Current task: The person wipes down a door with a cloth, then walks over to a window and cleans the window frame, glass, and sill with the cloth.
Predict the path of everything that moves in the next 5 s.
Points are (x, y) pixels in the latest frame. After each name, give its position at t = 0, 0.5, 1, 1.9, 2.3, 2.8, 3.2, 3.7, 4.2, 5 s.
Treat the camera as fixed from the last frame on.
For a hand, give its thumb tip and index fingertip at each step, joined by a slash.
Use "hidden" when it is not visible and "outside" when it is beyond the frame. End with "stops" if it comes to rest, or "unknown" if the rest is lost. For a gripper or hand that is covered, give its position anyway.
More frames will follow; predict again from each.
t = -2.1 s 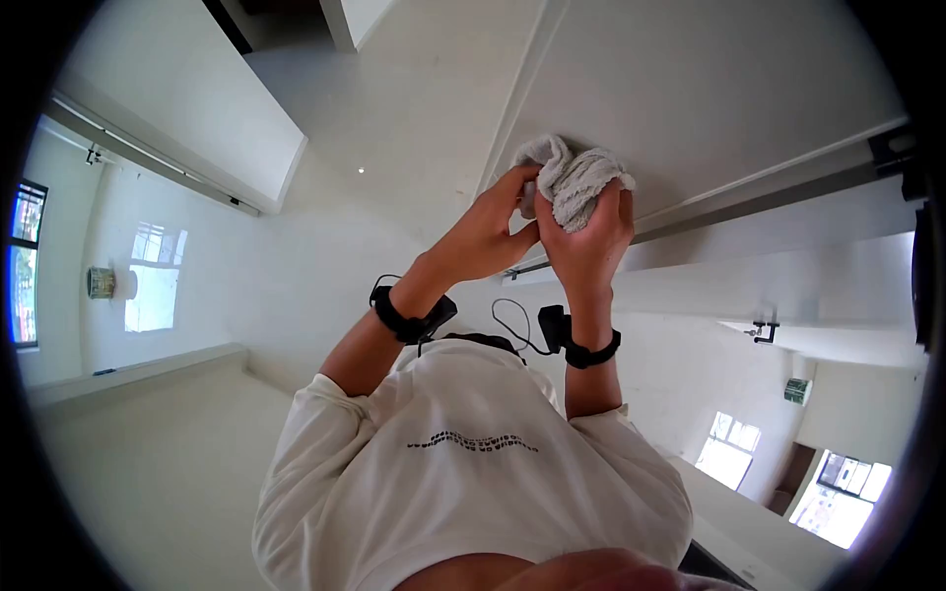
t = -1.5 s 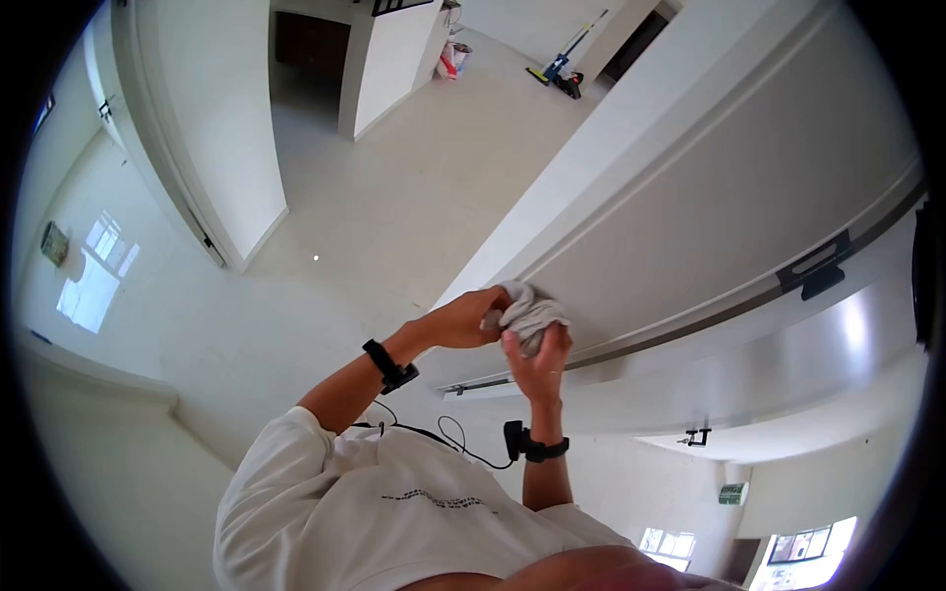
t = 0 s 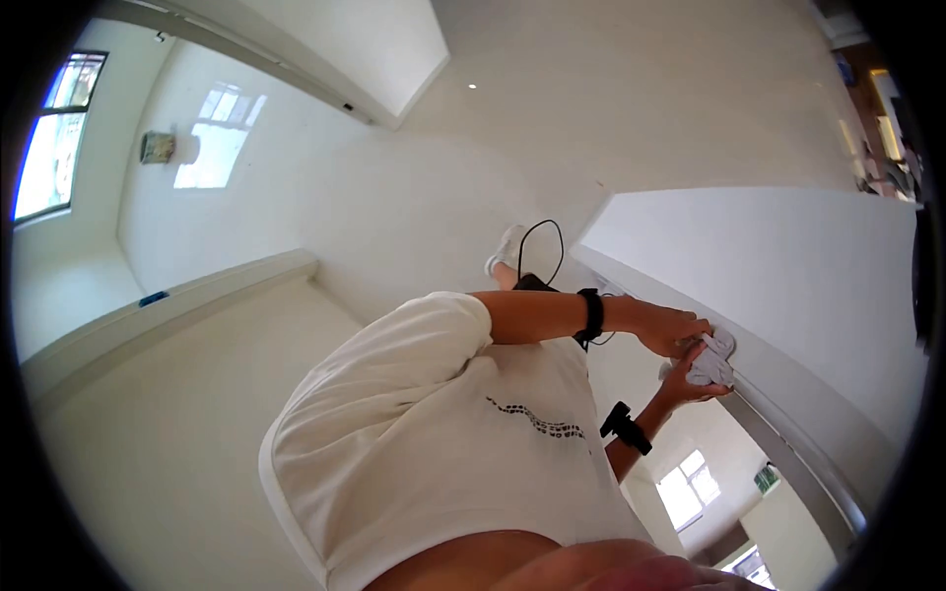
white cleaning cloth: (712, 359) (567, 212) (264, 144) (182, 5) (210, 14) outside (177, 20) (185, 28) (199, 27) (187, 26)
white grooved door with black handle: (244, 65) (244, 65) (244, 65) (244, 65) (244, 65) (244, 65) (244, 65) (244, 65) (245, 17) outside
left hand: (679, 360)/(697, 342) (558, 258)/(567, 197) (245, 171)/(253, 131) (182, 14)/(158, 13) (208, 23)/(189, 16) (178, 18)/(165, 3) (160, 55)/(163, 33) (170, 70)/(173, 61) (141, 44)/(137, 38) (164, 38)/(167, 27)
right hand: (703, 345)/(730, 371) (539, 216)/(570, 198) (288, 173)/(275, 131) (192, 37)/(188, 12) (216, 51)/(215, 19) (206, 26)/(215, 5) (181, 25)/outside (185, 9)/outside (202, 13)/outside (189, 10)/outside

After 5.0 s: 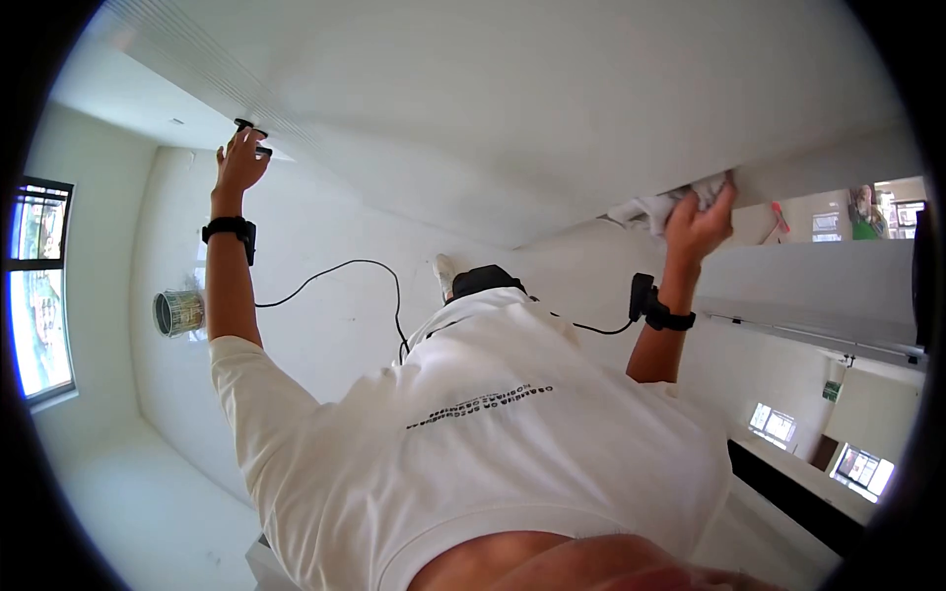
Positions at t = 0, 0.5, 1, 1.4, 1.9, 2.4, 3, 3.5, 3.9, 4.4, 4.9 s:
white cleaning cloth: (665, 205) (661, 220) (692, 124) (504, 144) (167, 327) (384, 233) (800, 42) (731, 146) (648, 113) (603, 219) (725, 167)
white grooved door with black handle: (480, 111) (508, 121) (503, 118) (491, 133) (434, 136) (431, 96) (424, 91) (430, 108) (422, 127) (412, 124) (429, 141)
left hand: (261, 158)/(258, 136) (270, 157)/(276, 134) (291, 144)/(284, 142) (274, 190)/(276, 188) (286, 281)/(281, 281) (287, 304)/(284, 305) (287, 309)/(286, 305) (281, 308)/(280, 301) stops
right hand: (697, 191)/(719, 166) (707, 191)/(724, 183) (776, 112)/(797, 108) (581, 21)/(584, 2) (120, 202)/(78, 181) (418, 255)/(380, 248) (767, 48)/(844, 59) (744, 135)/(775, 130) (744, 45)/(819, 39) (611, 217)/(601, 214) (742, 142)/(728, 123)

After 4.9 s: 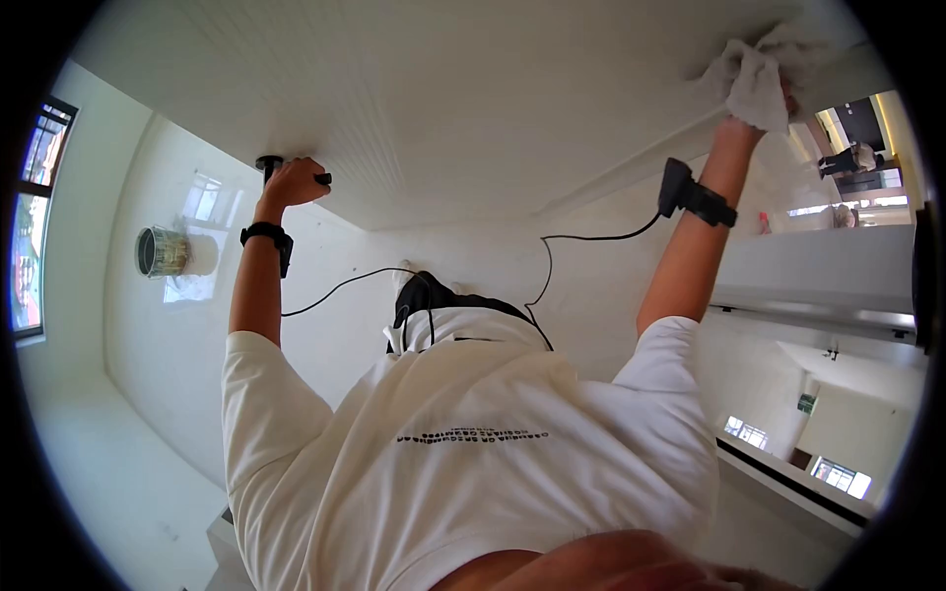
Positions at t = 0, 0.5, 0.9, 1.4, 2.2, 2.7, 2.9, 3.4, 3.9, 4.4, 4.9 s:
white cleaning cloth: (751, 81) (627, 101) (581, 146) (737, 35) (608, 143) (525, 113) (501, 153) (507, 174) (658, 188) (565, 250) (554, 276)
white grooved door with black handle: (466, 89) (459, 87) (444, 80) (446, 74) (444, 127) (424, 140) (426, 139) (432, 155) (449, 197) (470, 209) (466, 176)
right hand: (762, 62)/(751, 56) (602, 97)/(651, 91) (583, 142)/(605, 139) (745, 4)/(797, 23) (619, 107)/(656, 94) (509, 72)/(573, 55) (487, 136)/(527, 120) (491, 172)/(530, 158) (701, 128)/(816, 159) (553, 248)/(578, 250) (538, 269)/(578, 269)

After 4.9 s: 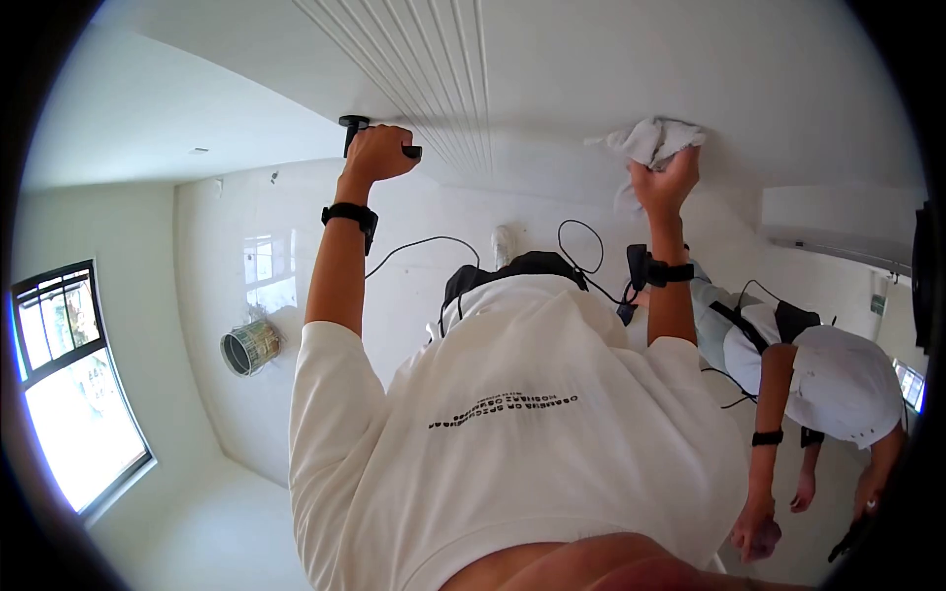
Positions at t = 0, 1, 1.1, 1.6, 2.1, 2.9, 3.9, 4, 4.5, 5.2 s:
white cleaning cloth: (650, 143) (703, 223) (699, 221) (675, 211) (675, 206) (608, 200) (430, 114) (403, 93) (330, 38) (226, 139)
white grooved door with black handle: (540, 81) (534, 157) (529, 162) (532, 164) (547, 132) (578, 94) (597, 7) stops
left hand: (408, 156)/(400, 153) (447, 171)/(422, 170) (446, 171)/(422, 171) (447, 169)/(427, 168) (441, 168)/(425, 162) (412, 153)/(398, 156) (437, 127)/(408, 94) (409, 104)/(374, 80) (320, 63)/(304, 35) (213, 188)/(208, 168)
right hand: (634, 144)/(668, 127) (735, 186)/(773, 175) (779, 179)/(823, 172) (736, 173)/(766, 178) (719, 178)/(748, 186) (622, 168)/(617, 171) (428, 126)/(424, 93) (404, 112)/(398, 70) (317, 65)/(315, 19) (237, 134)/(241, 105)

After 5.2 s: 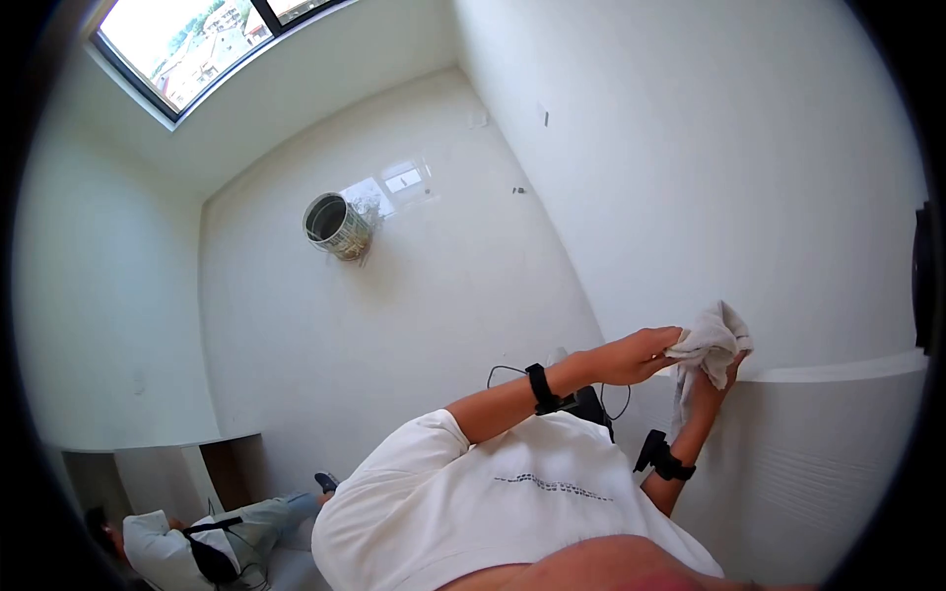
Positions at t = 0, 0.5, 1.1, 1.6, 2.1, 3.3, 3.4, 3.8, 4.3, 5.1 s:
white cleaning cloth: (711, 346) (572, 165) (413, 79) (378, 28) (320, 15) (321, 7) (322, 4) (329, 3) (325, 2) outside
left hand: (672, 359)/(692, 346) (530, 172)/(548, 154) (350, 64)/(363, 65) (347, 59)/(358, 60) (288, 28)/(313, 15) (302, 6)/(299, 6) (303, 7)/(298, 6) (308, 1)/(311, 0) (311, 3)/(312, 4) outside
right hand: (706, 338)/(726, 321) (583, 175)/(602, 152) (458, 77)/(465, 81) (374, 38)/(381, 21) (337, 14)/(334, 10) outside outside outside outside outside

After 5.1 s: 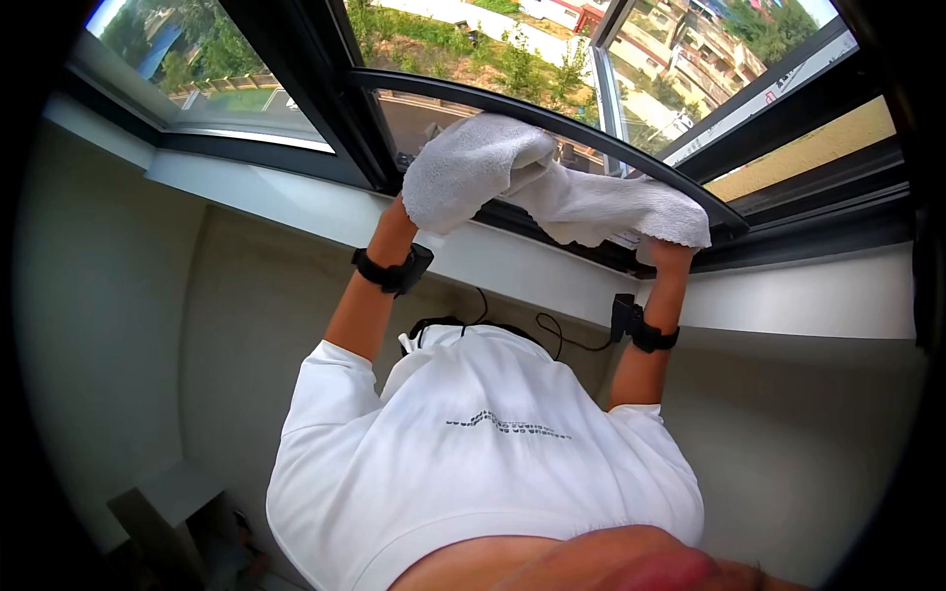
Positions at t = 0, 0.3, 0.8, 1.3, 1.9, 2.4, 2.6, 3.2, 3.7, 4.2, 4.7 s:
white cleaning cloth: (547, 185) (548, 192) (524, 218) (509, 211) (452, 187) (442, 178) (463, 174) (458, 123) (426, 128) (595, 175) (594, 184)
left hand: (503, 174)/(516, 146) (521, 197)/(533, 171) (521, 219)/(537, 212) (503, 207)/(511, 192) (446, 170)/(449, 159) (426, 172)/(430, 157) (419, 141)/(421, 130) (434, 178)/(421, 147) (432, 168)/(408, 126) (574, 187)/(576, 132) (559, 201)/(568, 149)
right hand: (638, 216)/(649, 196) (609, 204)/(614, 183) (551, 223)/(544, 208) (536, 218)/(529, 199) (466, 194)/(461, 175) (459, 194)/(456, 172) (523, 212)/(527, 172) (441, 107)/(417, 81) (429, 106)/(433, 78) (671, 209)/(692, 182) (688, 203)/(719, 194)

